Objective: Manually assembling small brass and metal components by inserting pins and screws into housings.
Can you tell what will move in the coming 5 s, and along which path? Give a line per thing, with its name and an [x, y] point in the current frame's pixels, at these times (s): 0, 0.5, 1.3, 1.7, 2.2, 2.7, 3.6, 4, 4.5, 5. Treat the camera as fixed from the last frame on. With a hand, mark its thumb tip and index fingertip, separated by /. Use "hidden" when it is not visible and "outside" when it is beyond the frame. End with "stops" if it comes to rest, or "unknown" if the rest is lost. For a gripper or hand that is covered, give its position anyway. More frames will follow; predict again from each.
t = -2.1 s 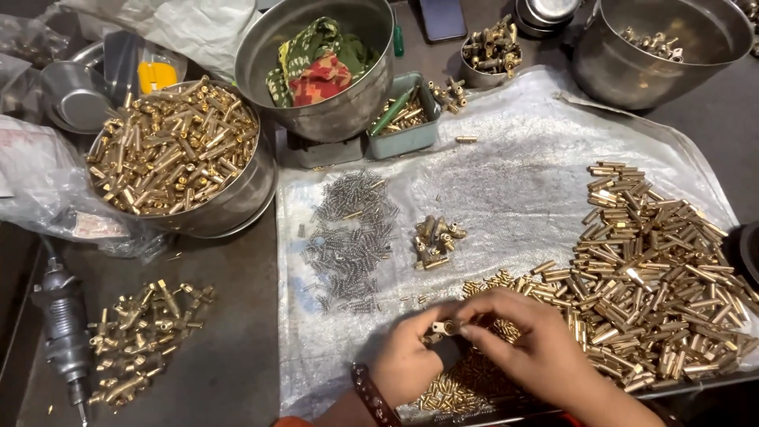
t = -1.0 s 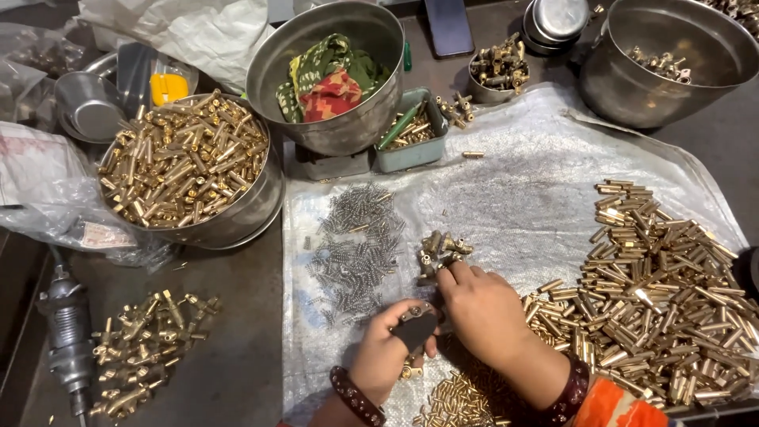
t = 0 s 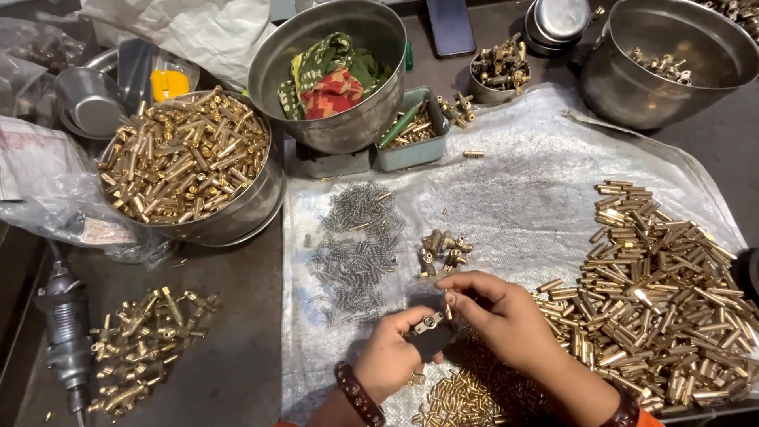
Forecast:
bunch of brass housings: [427, 323] [431, 323] [431, 329] [432, 329] [415, 358] [407, 334] [413, 349] [415, 355] [290, 340] hidden
small brass pin: [448, 312] [450, 295] [438, 322] hidden hidden hidden hidden hidden hidden hidden
left hand: [442, 331]/[450, 330] [447, 334]/[455, 326] [452, 340]/[455, 336] [452, 341]/[455, 340] [432, 316]/[454, 316] [388, 284]/[421, 310] [404, 310]/[416, 316] [414, 304]/[432, 322] [289, 326]/[303, 301] [392, 285]/[411, 263]
right hand: [455, 301]/[443, 283] [463, 294]/[452, 282] [450, 314]/[441, 304] [448, 319]/[441, 307] [437, 332]/[433, 300] [463, 340]/[454, 329] [432, 327]/[432, 312] [432, 333]/[438, 318] [476, 348]/[474, 318] [530, 350]/[531, 340]

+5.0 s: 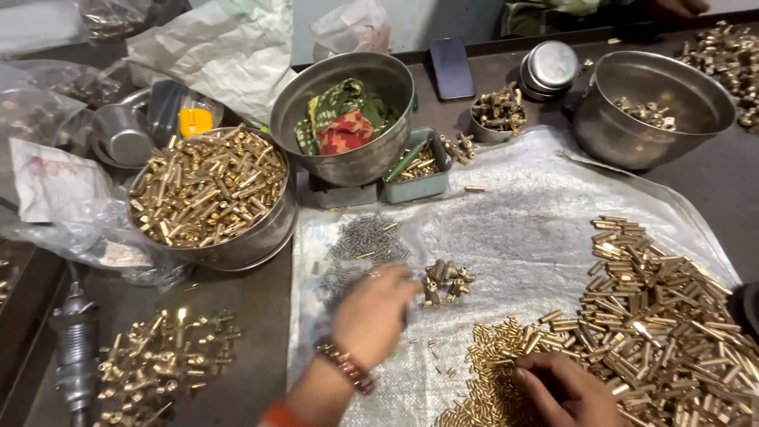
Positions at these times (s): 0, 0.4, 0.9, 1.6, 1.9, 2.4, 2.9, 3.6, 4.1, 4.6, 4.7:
bunch of brass housings: [434, 285] [419, 290] [440, 314] [466, 345] [456, 345] [443, 345] [426, 336] [441, 356] [410, 326] [441, 350] [443, 351]
left hand: [392, 306]/[410, 286] [409, 309]/[419, 288] outside [470, 374]/[481, 360] [419, 422]/[422, 415] [455, 363]/[463, 348] [449, 345]/[451, 334] [452, 371]/[460, 342] [426, 344]/[437, 319] [460, 362]/[460, 340] [461, 363]/[461, 339]
right hand: [525, 374]/[526, 364] [541, 370]/[538, 357] unknown

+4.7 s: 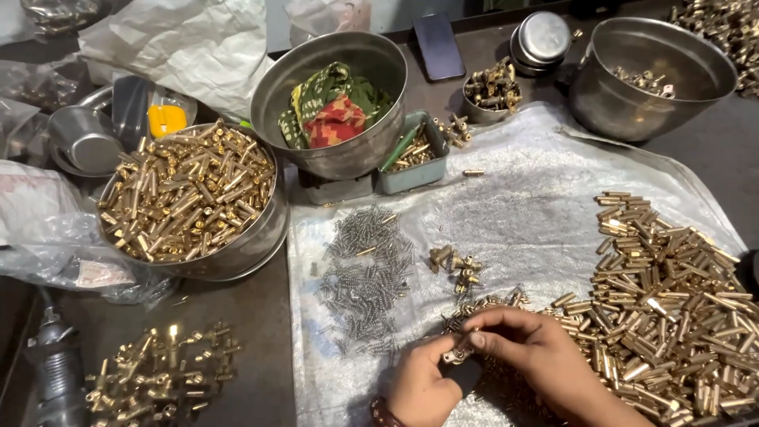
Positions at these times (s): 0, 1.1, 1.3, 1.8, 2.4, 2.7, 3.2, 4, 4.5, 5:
bunch of brass housings: [457, 352] [422, 336] [424, 342] [425, 344] [431, 356] [435, 363] [431, 336] [439, 333] [431, 329] [421, 331]
left hand: [477, 363]/[474, 338] [405, 309]/[433, 336] [399, 308]/[434, 339] [405, 312]/[437, 342] [430, 322]/[440, 356] [426, 312]/[452, 308] [457, 337]/[461, 316] [459, 343]/[462, 323] [453, 338]/[451, 314] [446, 333]/[444, 320]
right hand: [479, 342]/[468, 331] [459, 328]/[445, 314] [449, 325]/[445, 310] [439, 343]/[439, 333] [469, 283]/[470, 268] [457, 305]/[458, 289] [491, 276]/[485, 267] [499, 300]/[492, 281] [479, 291]/[475, 275] [444, 300]/[448, 289]

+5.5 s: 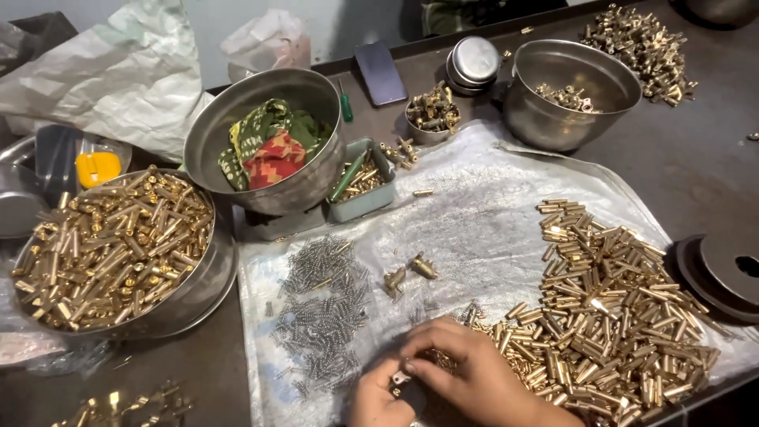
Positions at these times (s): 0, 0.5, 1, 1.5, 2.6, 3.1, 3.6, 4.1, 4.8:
bunch of brass housings: [401, 378] [393, 364] [420, 386] [421, 395] [390, 398] [393, 398] [404, 404] [403, 384] [402, 360]
brass housing with flange: [423, 267] [423, 267] [423, 267] [423, 267] [423, 267] [423, 267] [423, 267] [400, 296] hidden
small brass pin: hidden hidden [490, 282] [431, 380] hidden hidden hidden hidden hidden
left hand: [418, 385]/[422, 351] [420, 369]/[421, 355] [441, 393]/[443, 379] [445, 405]/[442, 388] [386, 351]/[405, 380] [379, 357]/[402, 370] [403, 356]/[423, 374] [401, 353]/[407, 335] [415, 366]/[418, 350]
right hand: [414, 368]/[411, 353] [498, 306]/[485, 288] [495, 295]/[500, 282] [443, 372]/[441, 376] [412, 360]/[411, 345] [405, 385]/[403, 374] [426, 313]/[426, 301] [416, 303]/[406, 276] [409, 328]/[401, 310]

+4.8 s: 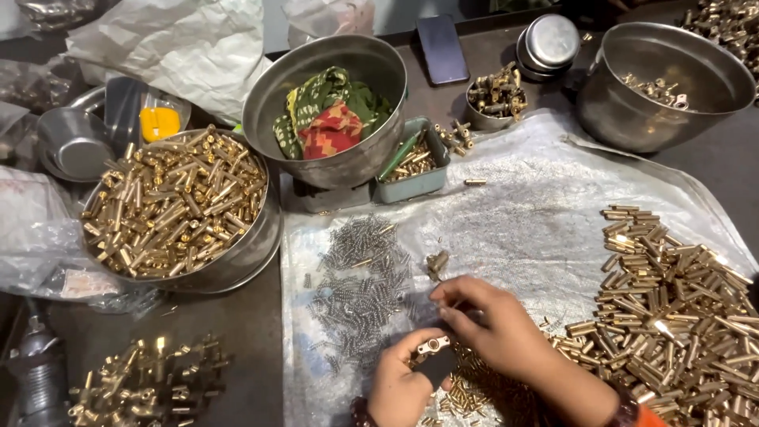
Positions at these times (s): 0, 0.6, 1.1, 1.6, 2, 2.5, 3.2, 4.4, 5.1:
bunch of brass housings: [433, 346] [430, 360] [425, 347] [432, 354] [441, 363] [445, 364] [427, 389] [419, 372] [421, 384]
left hand: [446, 354]/[450, 338] [453, 369]/[455, 344] [450, 355]/[453, 346] [455, 361]/[462, 353] [462, 375]/[465, 365] [465, 373]/[467, 357] [440, 350]/[454, 356] [410, 323]/[434, 345] [423, 325]/[433, 360]
right hand: [445, 316]/[439, 297] [454, 362]/[457, 349] [532, 307]/[521, 290] [499, 332]/[493, 302] [466, 355]/[448, 327] [472, 339]/[467, 332] [476, 337]/[466, 304] [443, 359]/[440, 347] [442, 368]/[439, 358]

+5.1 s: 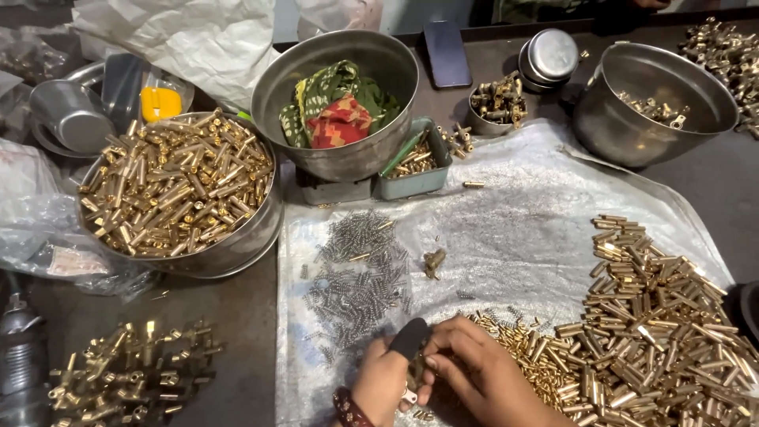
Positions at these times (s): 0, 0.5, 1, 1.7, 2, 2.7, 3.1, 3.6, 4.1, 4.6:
bunch of brass housings: [413, 382] [414, 378] [417, 358] [421, 332] [430, 348] [426, 346] [433, 357] [431, 353] [92, 339] hidden
left hand: [418, 324]/[426, 359] [423, 323]/[438, 353] [431, 344]/[440, 349] [432, 343]/[440, 321] [448, 364]/[450, 342] [446, 354]/[450, 344] [458, 372]/[459, 350] [444, 364]/[449, 346] [119, 335]/[103, 321] [441, 363]/[442, 345]
right hand: [436, 366]/[433, 356] [441, 358]/[443, 349] [443, 278]/[438, 255] [493, 282]/[490, 270] [468, 300]/[467, 289] [471, 327]/[466, 307] [458, 359]/[458, 343] [475, 361]/[472, 345] [653, 369]/[648, 356] [575, 332]/[556, 309]

